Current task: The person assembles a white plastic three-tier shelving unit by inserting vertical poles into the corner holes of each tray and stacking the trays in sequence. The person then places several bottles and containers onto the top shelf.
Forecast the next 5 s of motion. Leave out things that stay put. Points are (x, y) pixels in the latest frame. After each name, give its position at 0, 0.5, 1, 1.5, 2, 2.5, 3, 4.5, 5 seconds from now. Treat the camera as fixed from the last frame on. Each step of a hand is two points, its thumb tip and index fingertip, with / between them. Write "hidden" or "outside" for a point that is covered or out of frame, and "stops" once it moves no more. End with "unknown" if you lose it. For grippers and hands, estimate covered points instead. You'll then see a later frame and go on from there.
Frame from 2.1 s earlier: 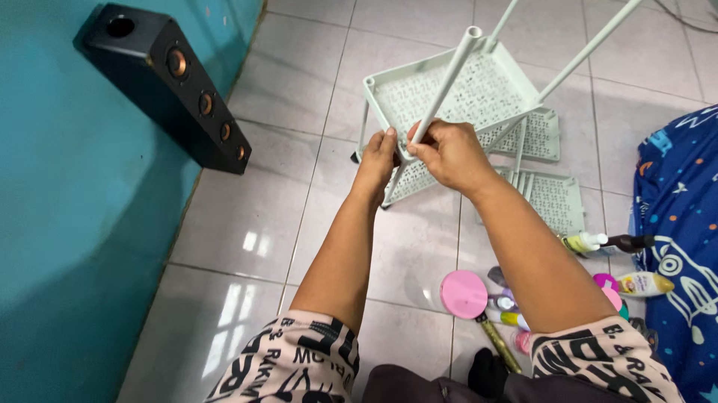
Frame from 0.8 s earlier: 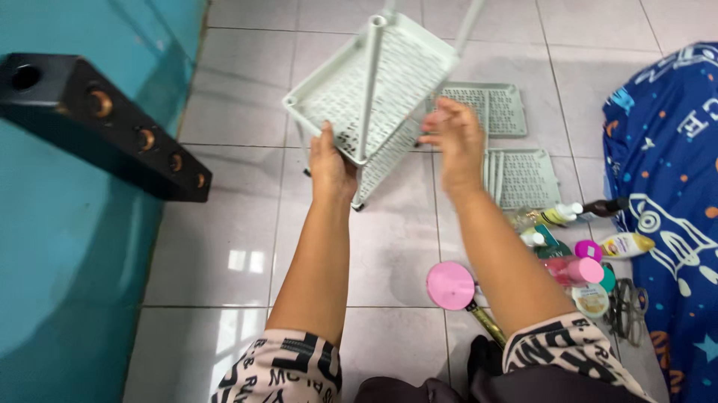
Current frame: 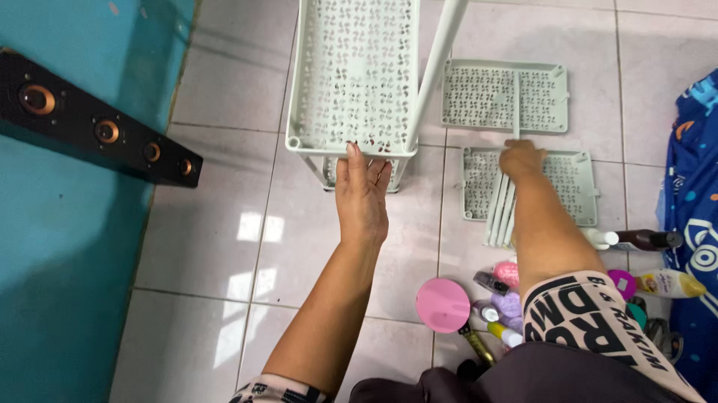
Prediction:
white wheeled shelving unit: (357, 69) (369, 92) (369, 92) (369, 92) (366, 93) (375, 91) (388, 98) (306, 152) (293, 164)
white plastic pole: (438, 62) (459, 134) (459, 134) (459, 134) (450, 155) (457, 151) (462, 156) (331, 368) (380, 373)
white plastic pole: (516, 118) (591, 71) (420, 144) (344, 124) (316, 109) (231, 93) (287, 111) (155, 137) (95, 176)
left hand: (349, 148)/(362, 137) (360, 178)/(350, 166) (412, 236)/(404, 193) (321, 183)/(294, 136) (348, 181)/(316, 130) (352, 178)/(336, 143) (353, 173)/(330, 130) (188, 186)/(187, 155) (365, 205)/(368, 173)
right hand: (506, 148)/(506, 140) (566, 130)/(573, 113) (394, 232)/(396, 225) (317, 167)/(315, 152) (310, 167)/(307, 154) (238, 96)/(272, 139) (287, 96)/(299, 133) (287, 200)/(287, 192) (380, 258)/(369, 245)

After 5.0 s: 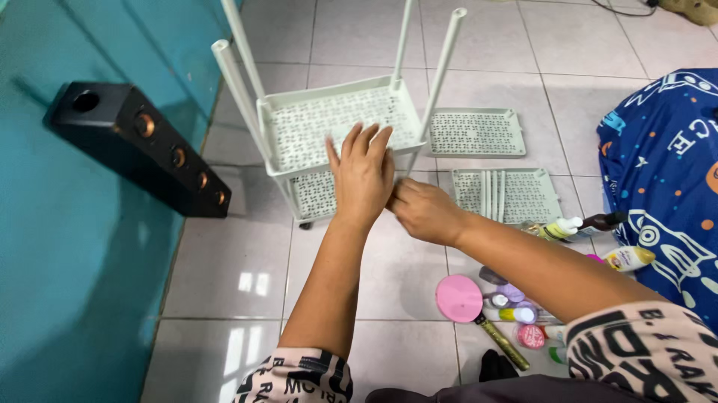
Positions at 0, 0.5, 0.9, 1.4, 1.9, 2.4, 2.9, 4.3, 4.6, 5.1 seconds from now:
white wheeled shelving unit: (340, 125) (348, 106) (347, 100) (341, 122) (339, 154) stops
white plastic pole: (442, 73) (420, 61) (415, 61) (418, 77) (442, 115) (442, 115) (442, 115) (442, 115) (442, 115) (447, 113)
white plastic pole: (246, 106) (234, 101) (224, 88) (231, 110) (236, 145) stops
white perforated tray: (475, 132) (475, 132) (475, 121) (496, 78) outside outside outside outside outside outside
left hand: (386, 156)/(387, 130) (391, 150)/(389, 134) (387, 145)/(388, 128) (389, 159)/(387, 144) (368, 101)/(365, 86) outside outside (166, 33)/(197, 22) (205, 52)/(170, 6) (232, 74)/(170, 11)
right hand: (397, 208)/(387, 199) (467, 155)/(463, 152) (465, 149)/(465, 151) (484, 108)/(477, 107) outside (382, 2)/outside outside (503, 9)/outside (501, 11)/outside (496, 8)/outside

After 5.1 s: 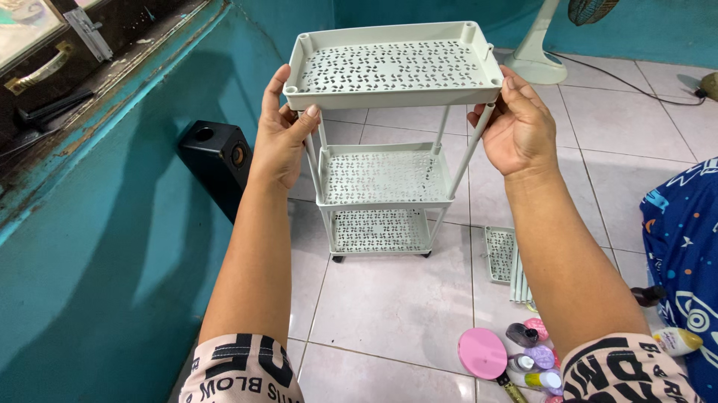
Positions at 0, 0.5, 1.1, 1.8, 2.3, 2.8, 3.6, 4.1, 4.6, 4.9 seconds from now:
white wheeled shelving unit: (384, 177) (384, 177) (388, 173) (387, 174) (372, 172) (348, 181) (358, 165) (395, 166) (413, 173) (414, 171)
white plastic pole: (470, 151) (469, 151) (465, 155) (461, 155) (446, 165) (444, 134) (442, 104) (412, 89) (386, 76) (387, 73)
white plastic pole: (313, 159) (315, 173) (310, 150) (305, 155) (308, 123) (302, 123) (335, 131) (345, 144) (362, 130) (373, 121)
white perforated tray: (390, 67) (395, 64) (386, 65) (381, 66) (373, 69) (373, 67) (377, 58) (428, 63) (456, 65) (459, 67)
left hand: (320, 109)/(289, 69) (343, 105)/(271, 40) (454, 98)/(483, 71) (451, 103)/(477, 77) (289, 112)/(271, 94) (311, 117)/(281, 92) (350, 129)/(321, 101) (381, 155)/(379, 132) (402, 125)/(407, 108) (408, 128)/(414, 115)
right hand: (509, 81)/(498, 66) (490, 117)/(502, 67) (481, 107)/(492, 71) (477, 110)/(485, 77) (449, 86)/(450, 75) (319, 111)/(287, 90) (349, 104)/(355, 104) (383, 104)/(366, 85) (405, 108)/(400, 88) (392, 114)/(399, 100)

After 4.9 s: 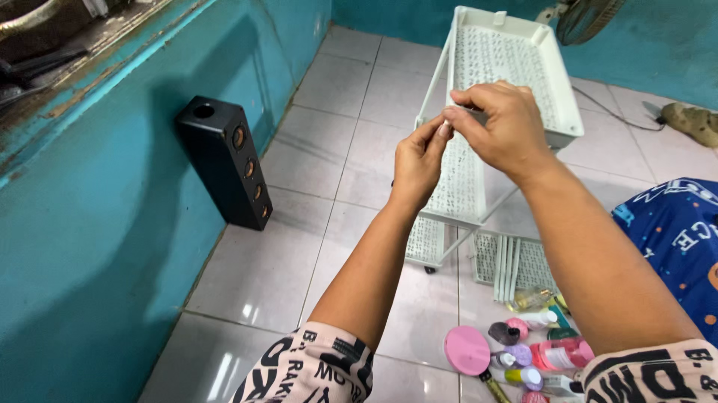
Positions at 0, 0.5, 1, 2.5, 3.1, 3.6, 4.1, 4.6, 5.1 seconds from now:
white wheeled shelving unit: (458, 174) (442, 164) (422, 179) (436, 175) (428, 180) (409, 183) stops
white plastic pole: (435, 73) (400, 78) hidden (377, 109) (367, 116) hidden hidden hidden (403, 128)
white plastic pole: (424, 118) (447, 105) (483, 144) hidden hidden (470, 159) stops
white perforated tray: (510, 76) (494, 61) (458, 75) (488, 76) (484, 78) (465, 88) stops
left hand: (448, 131)/(452, 119) (455, 144)/(460, 129) (374, 108)/(356, 87) (406, 115)/(416, 114) (430, 141)/(438, 136) (355, 100)/(335, 87) (412, 44)/(376, 33) (417, 15)/outside (498, 213)/(511, 191)
right hand: (447, 113)/(454, 101) (488, 122)/(487, 108) (558, 127)/(545, 109) (386, 91)/(397, 55) (352, 46)/(368, 25) (539, 16)/(538, 5) (493, 78)/(518, 53) (565, 63)/(565, 54) (495, 253)/(493, 254)

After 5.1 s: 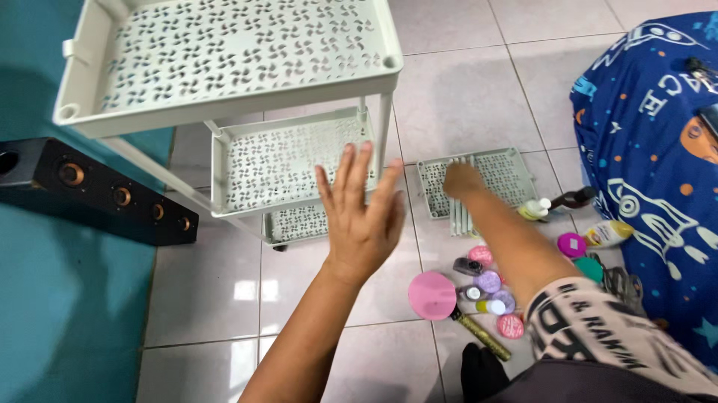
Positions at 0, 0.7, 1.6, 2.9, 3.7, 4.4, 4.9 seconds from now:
white wheeled shelving unit: (292, 162) (292, 162) (258, 196) (281, 161) (287, 154) (301, 144) (301, 144)
white plastic pole: (212, 127) hidden (142, 156) (179, 113) (182, 110) (202, 106) (202, 106)
white perforated tray: (236, 47) (236, 47) (210, 49) (228, 22) (225, 16) (242, 24) (242, 24)
white plastic pole: (453, 204) (453, 183) outside outside outside hidden hidden
white plastic pole: hidden hidden (456, 203) (456, 203) (456, 203) (456, 203) (455, 185)
left hand: (397, 186)/(399, 158) (376, 170)/(364, 135) (341, 114)/(323, 68) (354, 84)/(356, 68) (361, 76)/(359, 63) (329, 81)/(329, 41) (337, 103)/(340, 71)
right hand: (453, 180)/(452, 180) (447, 187)/(454, 173) outside outside outside (449, 201)/(452, 201) (452, 199)/(456, 189)

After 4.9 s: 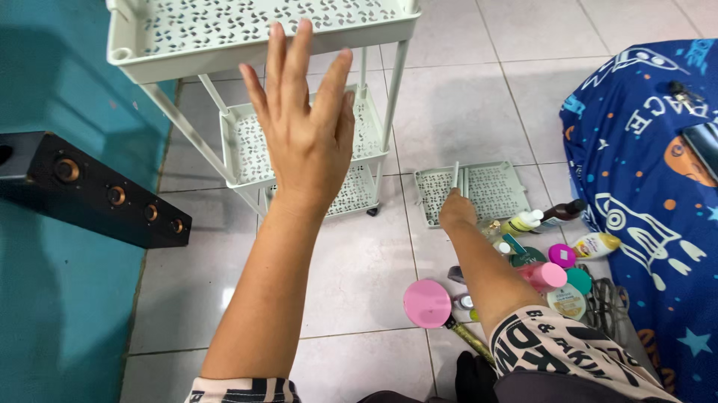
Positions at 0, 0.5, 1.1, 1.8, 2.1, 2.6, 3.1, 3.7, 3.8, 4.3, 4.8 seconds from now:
white wheeled shelving unit: (305, 140) (305, 140) (305, 140) (301, 143) (300, 147) (299, 147) (290, 155) (290, 131) (303, 123) (328, 116) (322, 104)
white perforated tray: (264, 20) (264, 20) (264, 20) (263, 1) outside outside (283, 10) outside outside outside hidden
white plastic pole: (454, 188) (482, 161) hidden outside outside outside outside outside outside outside hidden
left hand: (344, 91)/(350, 57) (404, 203)/(414, 177) (241, 108)/(212, 56) (159, 73)/(94, 27) (167, 79)/(101, 28) (186, 77)/(133, 16) (197, 87)/(134, 22) (228, 119)/(142, 52) (221, 118)/(150, 52) (272, 98)/(218, 54) (415, 224)/(419, 199)
right hand: (451, 205)/(455, 196) (471, 165)/(485, 145) (310, 5)/outside outside outside outside outside (235, 50)/(236, 32) (276, 48)/(279, 26) (353, 13)/outside (454, 179)/(452, 177)

